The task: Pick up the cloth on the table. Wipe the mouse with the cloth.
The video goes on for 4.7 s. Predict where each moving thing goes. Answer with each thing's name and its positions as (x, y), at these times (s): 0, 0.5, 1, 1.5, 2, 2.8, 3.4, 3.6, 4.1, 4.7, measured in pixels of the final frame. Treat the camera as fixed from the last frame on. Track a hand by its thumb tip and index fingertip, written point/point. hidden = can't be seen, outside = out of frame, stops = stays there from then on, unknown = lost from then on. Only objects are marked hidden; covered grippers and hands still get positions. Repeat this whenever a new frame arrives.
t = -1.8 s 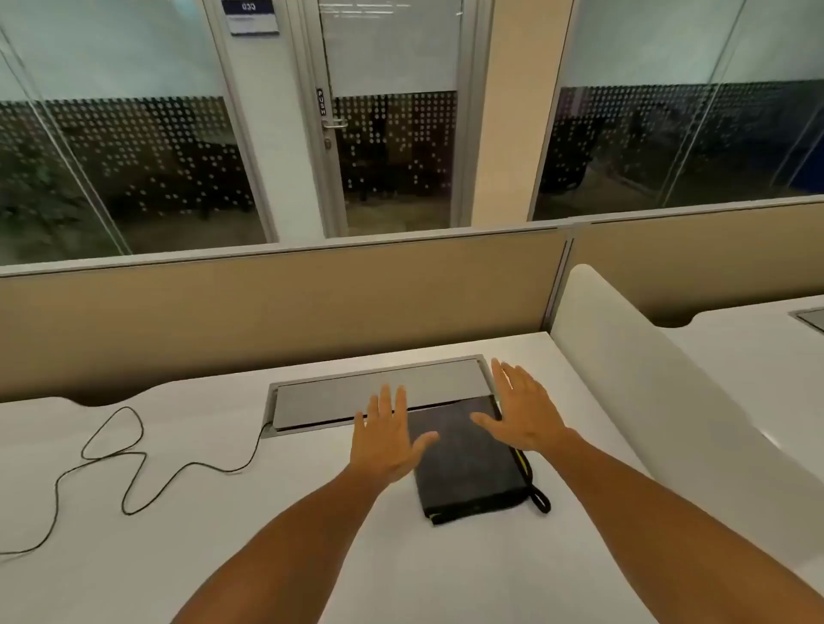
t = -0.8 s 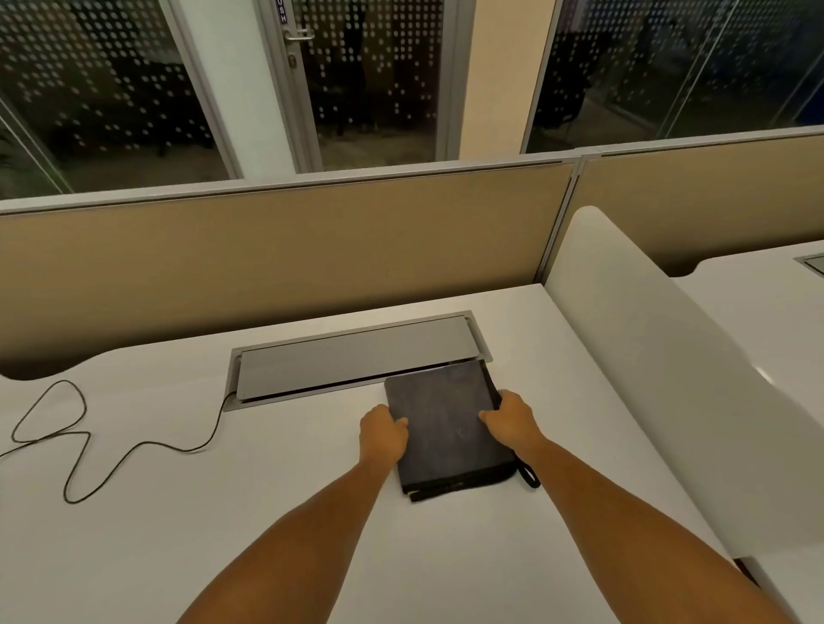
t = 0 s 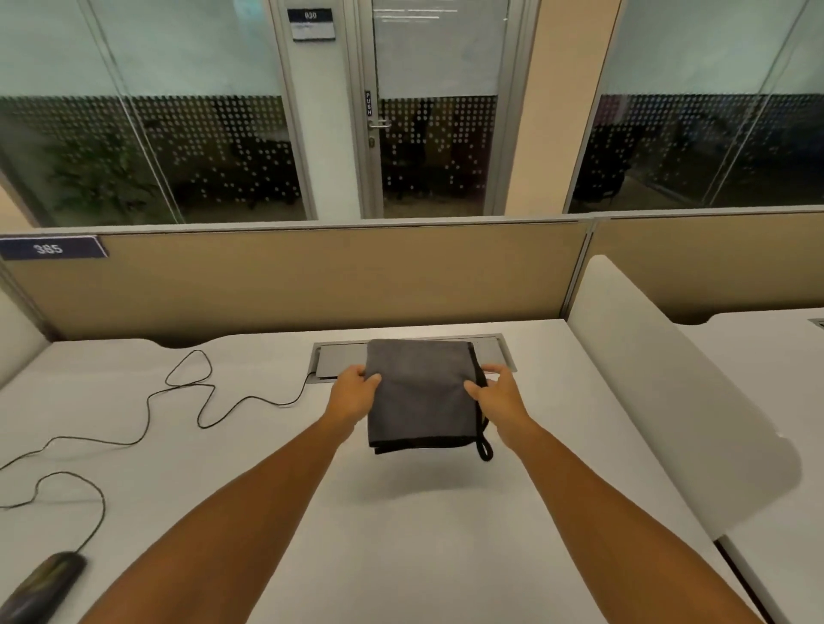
gray cloth with black trim: (424, 395) (319, 435) (201, 451) (80, 534) (24, 609) (114, 604) (94, 595) (102, 576) (104, 585) (71, 622)
left hand: (375, 372)/(375, 377) (257, 402)/(261, 386) (173, 445)/(165, 395) (67, 462)/(84, 446) (54, 503)/(64, 489) outside outside outside/(1, 618) outside/(6, 619) outside/(7, 622)
right hand: (463, 381)/(479, 368) (376, 396)/(370, 388) (273, 431)/(279, 392) (178, 522)/(208, 482) (24, 577)/(69, 537) (101, 551)/(146, 526) (90, 539)/(87, 500) (90, 556)/(85, 507) (78, 574)/(81, 535) (46, 613)/(39, 572)

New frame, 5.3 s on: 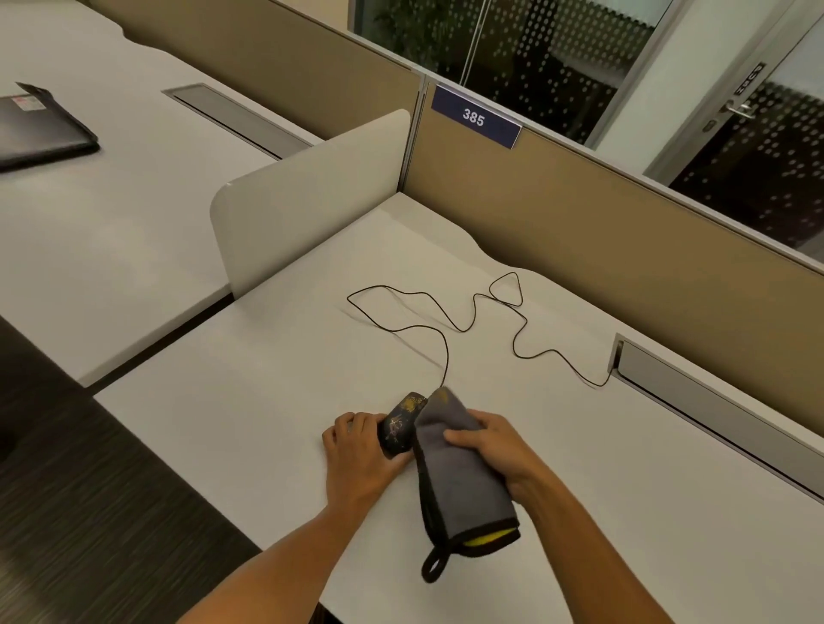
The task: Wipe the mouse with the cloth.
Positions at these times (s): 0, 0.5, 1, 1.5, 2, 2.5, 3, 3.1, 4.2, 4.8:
gray cloth with black trim: (461, 476) (474, 415) (431, 426) (431, 429) (427, 434) (429, 437) (497, 417) (497, 413) (441, 431) (474, 403)
right hand: (444, 436)/(439, 423) (455, 374)/(459, 367) (420, 403)/(417, 388) (424, 418)/(404, 395) (434, 433)/(402, 385) (430, 435)/(386, 393) (476, 390)/(456, 377) (479, 383)/(464, 371) (423, 392)/(433, 376) (482, 375)/(479, 375)

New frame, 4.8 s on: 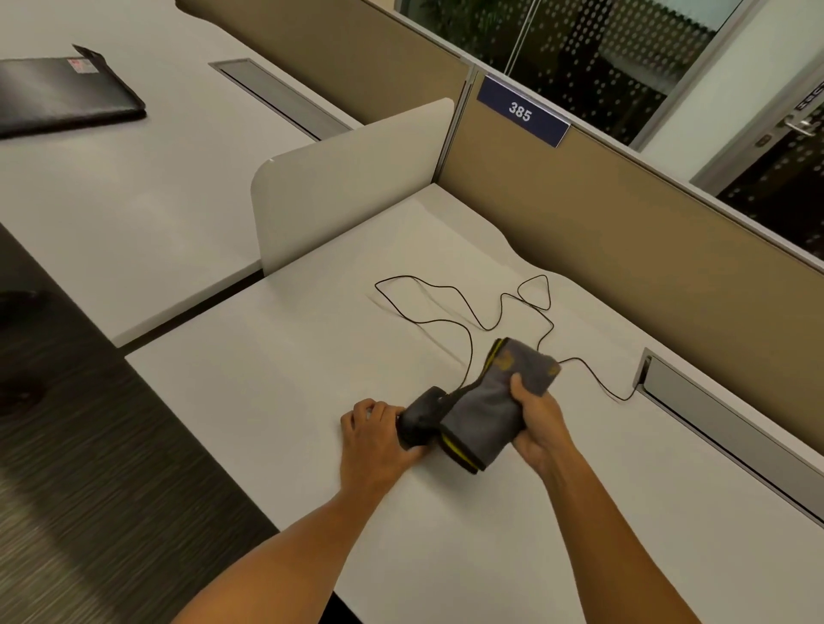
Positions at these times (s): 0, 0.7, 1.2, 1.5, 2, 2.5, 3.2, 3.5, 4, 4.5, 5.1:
gray cloth with black trim: (496, 404) (479, 380) (473, 340) (451, 366) (445, 375) (427, 413) (490, 403) (503, 404) (497, 431) (486, 403) (430, 391)
right hand: (507, 376)/(503, 376) (480, 365)/(495, 354) (473, 365)/(489, 348) (438, 380)/(454, 379) (439, 386)/(443, 397) (438, 424)/(431, 406) (503, 396)/(488, 393) (508, 391)/(503, 386) (505, 404)/(509, 407) (485, 402)/(514, 374) (426, 406)/(450, 360)

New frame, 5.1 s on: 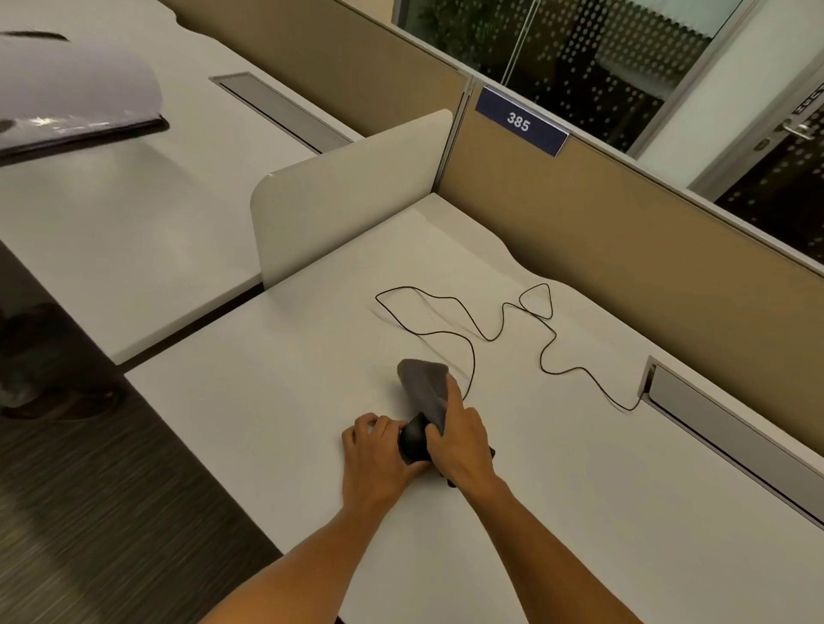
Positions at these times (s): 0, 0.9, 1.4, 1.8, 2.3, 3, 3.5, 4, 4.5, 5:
gray cloth with black trim: (433, 405) (413, 442) (453, 447) (484, 417) (457, 415) (457, 407) (447, 411) (491, 385) (453, 407) (448, 404)
left hand: (436, 460)/(405, 439) (406, 465)/(396, 438) (421, 453)/(404, 445) (440, 466)/(404, 434) (439, 460)/(403, 435) (439, 462)/(404, 432) (437, 463)/(402, 436) (438, 464)/(404, 433) (434, 461)/(402, 435) (434, 456)/(403, 434)
right hand: (428, 421)/(453, 373) (417, 461)/(447, 402) (462, 462)/(474, 422) (489, 416)/(506, 390) (458, 423)/(482, 393) (471, 410)/(480, 364) (463, 402)/(453, 359) (498, 394)/(503, 368) (467, 410)/(465, 367) (471, 398)/(447, 366)

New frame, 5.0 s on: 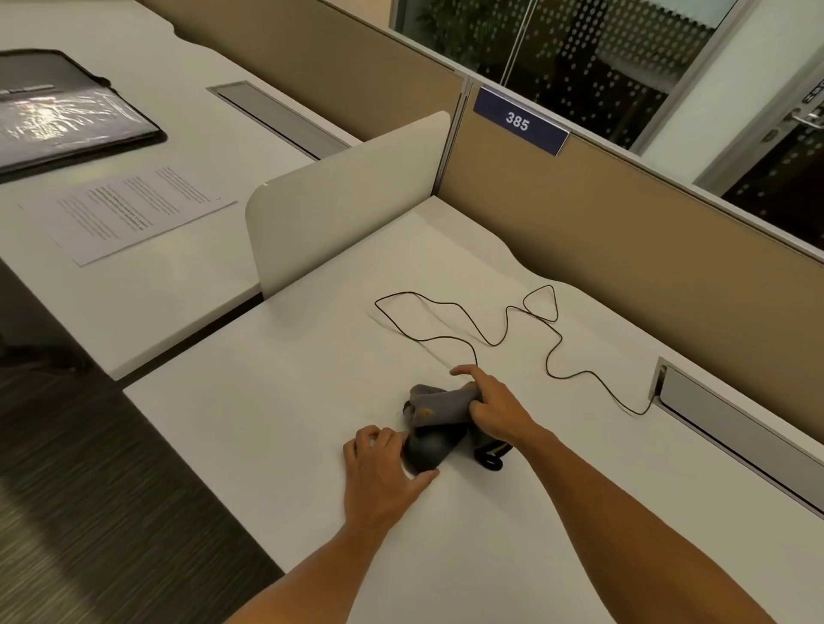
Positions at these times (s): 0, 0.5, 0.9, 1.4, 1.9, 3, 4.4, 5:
gray cloth with black trim: (452, 413) (451, 413) (482, 373) (454, 412) (438, 428) (485, 454) (403, 429) (418, 447)
left hand: (438, 468)/(406, 444) (439, 471)/(406, 448) (438, 472)/(408, 446) (438, 473)/(406, 446) (439, 471)/(408, 450) (441, 475)/(408, 446) (426, 476)/(404, 464) (420, 476)/(403, 468)
right hand: (475, 407)/(450, 374) (473, 406)/(450, 370) (501, 379)/(513, 336) (467, 424)/(461, 370) (453, 447)/(447, 385) (491, 456)/(497, 426) (413, 431)/(431, 358) (415, 435)/(462, 387)

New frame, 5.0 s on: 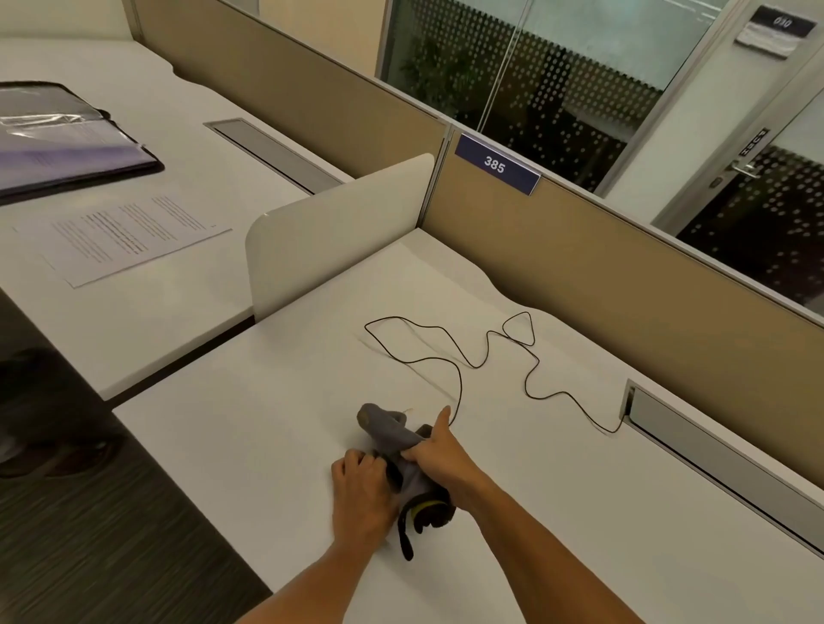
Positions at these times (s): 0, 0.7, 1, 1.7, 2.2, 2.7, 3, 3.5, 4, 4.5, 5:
gray cloth with black trim: (406, 463) (476, 436) (410, 444) (403, 465) (415, 499) (495, 481) (480, 445) (442, 433) (423, 419) (432, 428) (457, 397)
left hand: (407, 493)/(391, 485) (426, 488)/(394, 460) (413, 483)/(396, 482) (396, 484)/(391, 479) (394, 486)/(388, 474) (424, 489)/(395, 466) stops
right hand: (403, 451)/(447, 405) (481, 426)/(525, 396) (418, 450)/(449, 381) (409, 473)/(440, 404) (420, 492)/(460, 430) (504, 475)/(518, 446) (484, 436)/(506, 410) (450, 442)/(448, 377) (436, 423)/(420, 380) (448, 440)/(431, 391) (466, 405)/(466, 345)

